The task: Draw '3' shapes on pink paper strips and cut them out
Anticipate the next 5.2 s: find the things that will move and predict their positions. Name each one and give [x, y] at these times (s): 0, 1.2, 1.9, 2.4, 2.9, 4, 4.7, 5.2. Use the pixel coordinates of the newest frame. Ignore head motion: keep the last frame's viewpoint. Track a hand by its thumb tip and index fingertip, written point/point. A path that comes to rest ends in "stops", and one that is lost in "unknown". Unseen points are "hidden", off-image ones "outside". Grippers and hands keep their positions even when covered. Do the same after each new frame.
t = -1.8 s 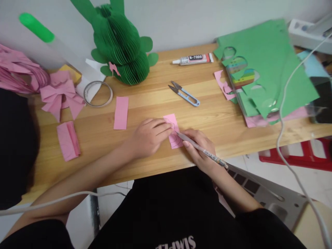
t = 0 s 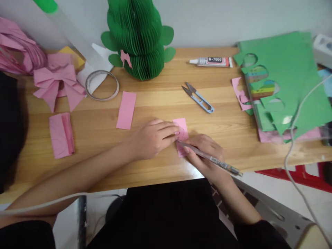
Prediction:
clear gray pen: [210, 158] [221, 159] [226, 162] [226, 164] [223, 164] [216, 170] [210, 172] [234, 154]
left hand: [173, 139]/[179, 137] [173, 139]/[179, 137] [171, 137]/[179, 138] [174, 138]/[178, 138] [174, 138]/[178, 139] [172, 138]/[180, 138] [183, 150]/[180, 141] [182, 151]/[180, 141]
right hand: [185, 148]/[181, 146] [193, 145]/[191, 149] [196, 147]/[192, 152] [196, 148]/[192, 154] [193, 150]/[190, 156] [194, 156]/[190, 145] [191, 154]/[189, 146] [206, 137]/[199, 141]

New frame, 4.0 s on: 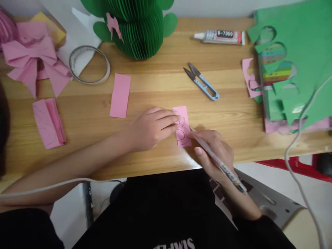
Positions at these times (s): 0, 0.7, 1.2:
clear gray pen: [218, 161] [211, 163] [239, 146]
left hand: [171, 128]/[180, 128] [183, 141]/[180, 131] [182, 142]/[180, 131]
right hand: [195, 147]/[191, 135] [192, 145]/[190, 136] [209, 127]/[200, 131]

